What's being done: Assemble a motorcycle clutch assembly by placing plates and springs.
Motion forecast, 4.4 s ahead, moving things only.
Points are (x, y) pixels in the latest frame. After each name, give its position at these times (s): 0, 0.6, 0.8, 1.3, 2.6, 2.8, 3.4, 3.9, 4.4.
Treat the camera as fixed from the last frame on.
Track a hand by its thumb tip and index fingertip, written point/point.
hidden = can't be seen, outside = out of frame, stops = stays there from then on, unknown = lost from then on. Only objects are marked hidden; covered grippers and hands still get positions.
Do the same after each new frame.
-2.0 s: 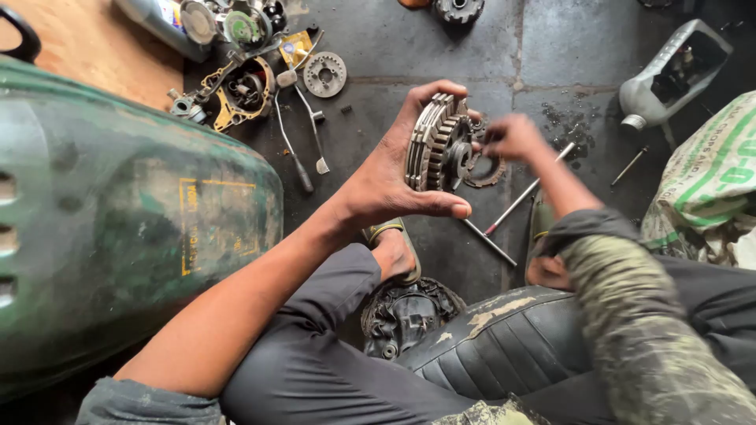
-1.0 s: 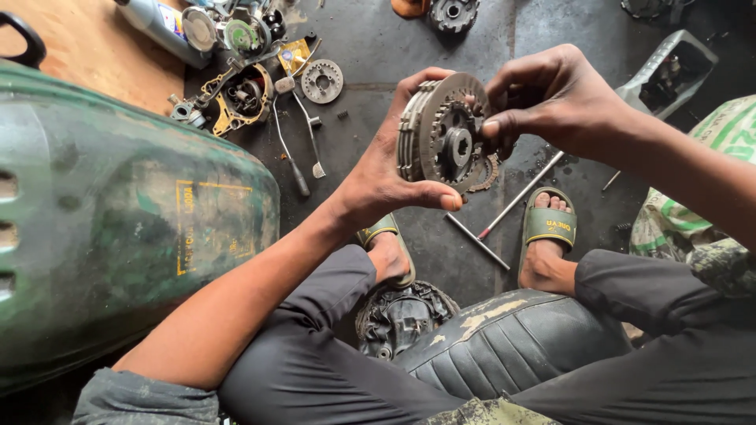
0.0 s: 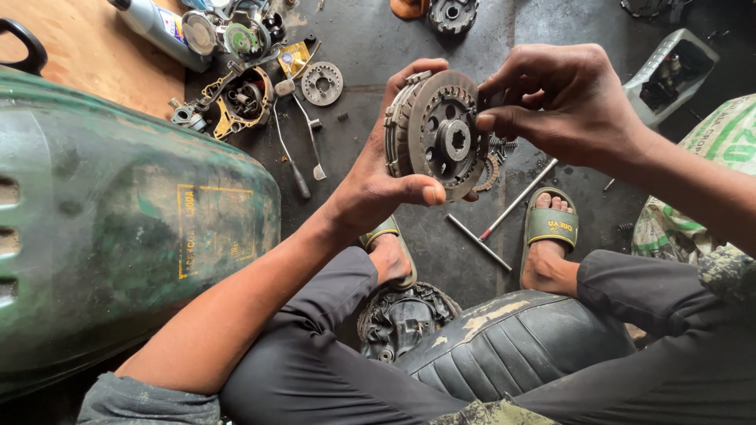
clutch hub with stacked plates: (432, 135) (439, 138) (437, 140) (435, 140) (447, 178) (449, 176) (448, 171) (430, 155) (411, 147)
clutch friction plate: (483, 172) (483, 172) (483, 172) (483, 172) (483, 172) (483, 172) (483, 172) (483, 172) (465, 170)
left hand: (446, 206)/(433, 72) (449, 214)/(442, 73) (453, 206)/(450, 68) (443, 192)/(447, 77) (458, 224)/(474, 124) (459, 220)/(477, 133) (473, 230)/(473, 136) (457, 204)/(443, 118) (442, 196)/(426, 107)
right hand: (484, 124)/(482, 104) (486, 116)/(487, 108) (489, 117)/(490, 112) (492, 117)/(488, 116) (490, 130)/(496, 121) (491, 132)/(494, 122) (490, 128)/(491, 122) (501, 95)/(508, 81) (477, 169)/(482, 155)

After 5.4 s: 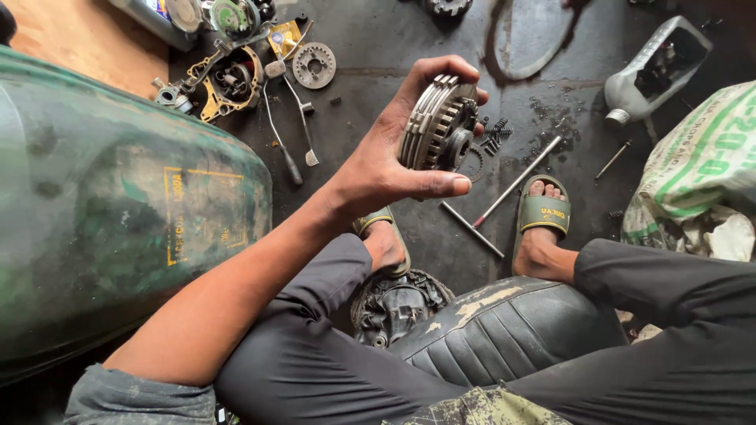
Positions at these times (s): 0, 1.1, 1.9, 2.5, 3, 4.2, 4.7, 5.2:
clutch hub with stacked plates: (439, 125) (457, 136) (445, 113) (456, 121) (457, 122) (424, 110) (415, 116) (422, 122)
clutch friction plate: hidden (505, 116) (475, 99) (493, 102) (496, 103) (434, 77) (417, 104) (423, 126)
steel clutch plate: (468, 163) (468, 163) (468, 163) (468, 163) (468, 163) hidden (490, 105) (558, 39)
left hand: (468, 194)/(464, 81) (496, 212)/(481, 82) (480, 171)/(450, 41) (475, 197)/(453, 38) (489, 199)/(455, 50) (443, 168)/(440, 63) (429, 167)/(431, 54) (436, 176)/(441, 45)

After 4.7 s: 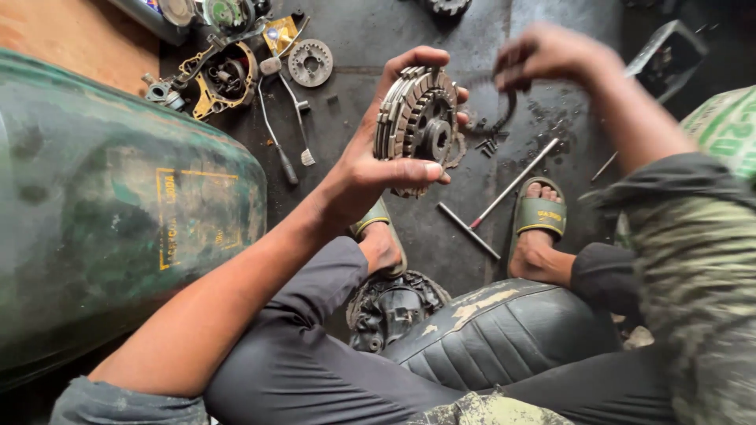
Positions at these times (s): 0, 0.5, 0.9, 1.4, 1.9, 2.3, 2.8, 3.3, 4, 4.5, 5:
clutch hub with stacked plates: (418, 124) (426, 131) (447, 121) (449, 126) (446, 117) (450, 119) (458, 124) (462, 138) (450, 131) (464, 125) (468, 123)
steel clutch plate: (490, 106) (561, 42) (468, 121) (464, 127) (462, 118) (462, 120) hidden hidden hidden hidden hidden
left hand: (433, 177)/(434, 61) (441, 187)/(444, 52) (483, 197)/(461, 62) (479, 193)/(461, 65) (491, 187)/(458, 58) (503, 190)/(456, 56) (506, 209)/(461, 46) (493, 205)/(479, 73) (474, 167)/(461, 68) (485, 169)/(465, 67) (490, 167)/(469, 68)
right hand: (502, 85)/(496, 76) (602, 43)/(589, 45) (505, 100)/(495, 95) (485, 109)/(489, 83) (461, 188)/(477, 52) (473, 178)/(477, 51) (462, 188)/(482, 61) (463, 187)/(485, 79) (485, 194)/(481, 68) (464, 177)/(478, 104) (472, 168)/(469, 128)

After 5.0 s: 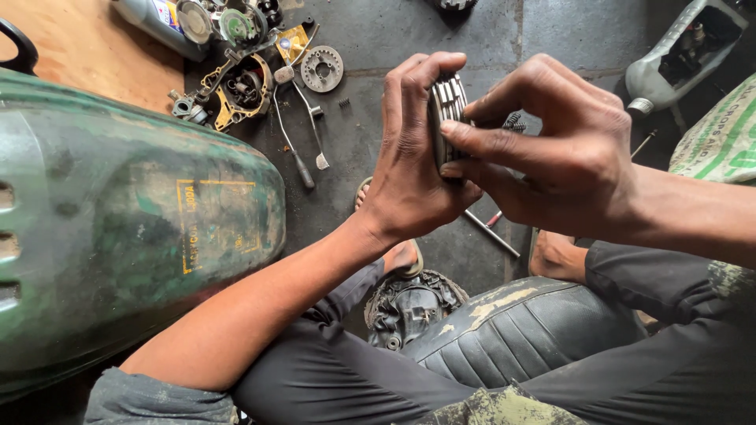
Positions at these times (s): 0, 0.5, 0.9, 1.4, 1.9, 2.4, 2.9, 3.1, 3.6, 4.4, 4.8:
clutch hub with stacked plates: (449, 123) (454, 130) (457, 133) (461, 140) (435, 119) (411, 111) (403, 121) (400, 113) (389, 113) (410, 102) (419, 104)
steel clutch plate: hidden hidden hidden hidden hidden hidden (416, 123) (412, 116) (401, 116) hidden hidden
clutch friction plate: (464, 145) (464, 145) (464, 145) (464, 145) (464, 145) (464, 145) (467, 123) (468, 114) (398, 60) (374, 47) (391, 78)
left hand: (480, 165)/(447, 66) (496, 193)/(455, 69) (499, 220)/(461, 55) (493, 207)/(469, 71) (463, 177)/(440, 61) (441, 178)/(423, 67) (411, 180)/(425, 69) (411, 177)/(423, 58) (408, 177)/(408, 44) (437, 171)/(418, 38) (453, 170)/(423, 45)
right hand: (454, 168)/(444, 129) (469, 165)/(450, 138) (473, 157)/(453, 131) (476, 160)/(463, 134) (496, 62)/(509, 32) (480, 137)/(490, 127) (462, 144)/(477, 132) (481, 120)/(481, 106) (552, 24)/(540, 11) (467, 129)/(458, 75) (448, 193)/(434, 42)

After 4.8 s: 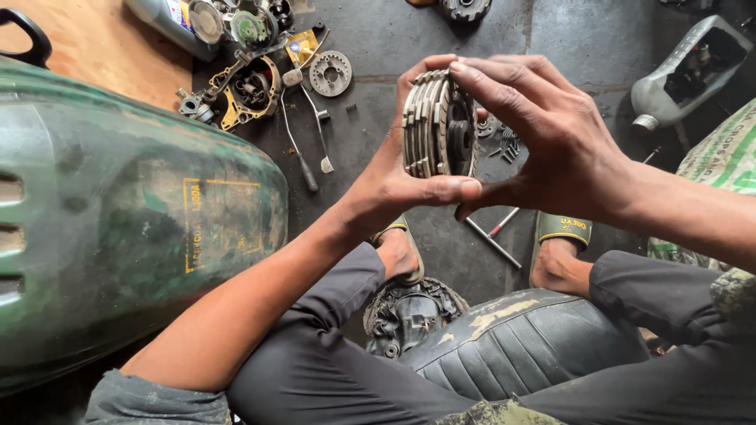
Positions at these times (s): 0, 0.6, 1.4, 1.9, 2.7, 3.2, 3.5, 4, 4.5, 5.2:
clutch hub with stacked plates: (437, 125) (443, 132) (440, 127) (426, 120) (419, 119) (421, 108) (414, 119) (414, 113) (417, 113) (437, 118)
clutch friction plate: (456, 128) (460, 135) (492, 129) hidden hidden hidden (431, 127) (402, 75) (434, 90) hidden
clutch pressure plate with posts: hidden hidden hidden hidden hidden hidden (437, 182) (465, 141) (481, 117) (496, 115)
left hand: (469, 193)/(443, 68) (489, 201)/(448, 67) (470, 161)/(451, 67) (445, 118)/(439, 88) (454, 132)/(435, 85) (456, 142)/(446, 76) (438, 136)/(423, 59) (435, 141)/(424, 62) (418, 146)/(434, 50) (484, 178)/(441, 61)
right hand: (460, 213)/(458, 68) (451, 216)/(452, 76) (446, 209)/(454, 59) (451, 213)/(437, 169) (436, 194)/(427, 180) (436, 197)/(435, 185) (524, 101)/(547, 40) (422, 154)/(425, 127) (479, 113)/(485, 104) (482, 174)/(513, 93)

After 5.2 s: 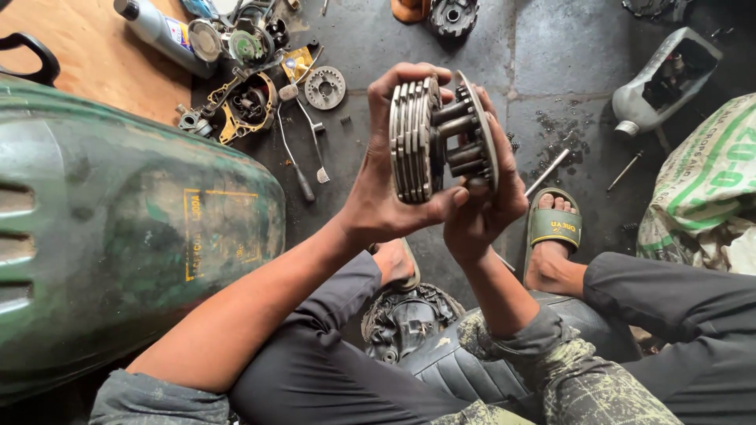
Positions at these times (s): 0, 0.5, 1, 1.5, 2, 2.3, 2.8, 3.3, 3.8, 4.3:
clutch hub with stacked plates: (417, 139) (417, 145) (423, 150) (415, 126) (430, 131) (460, 124) (437, 142) (412, 148) (406, 144) (414, 136)
clutch pressure plate with posts: (471, 137) (461, 143) (447, 149) (435, 129) (443, 133) (462, 127) (452, 145) (427, 151) (421, 146) (435, 138)
left hand: (466, 197)/(418, 85) (472, 216)/(417, 86) (480, 226)/(422, 91) (453, 200)/(407, 71) (407, 145)/(414, 75) (426, 96)/(431, 99) (444, 126)/(433, 95) (432, 160)/(432, 79) (407, 161)/(431, 87) (428, 182)/(430, 87)
right hand: (462, 193)/(490, 114) (461, 207)/(473, 130) (455, 197)/(455, 137) (399, 188)/(450, 113) (428, 157)/(466, 113) (502, 144)/(479, 109) (499, 128)/(449, 109) (461, 139)/(407, 139) (451, 137)/(440, 139) (424, 210)/(462, 87)

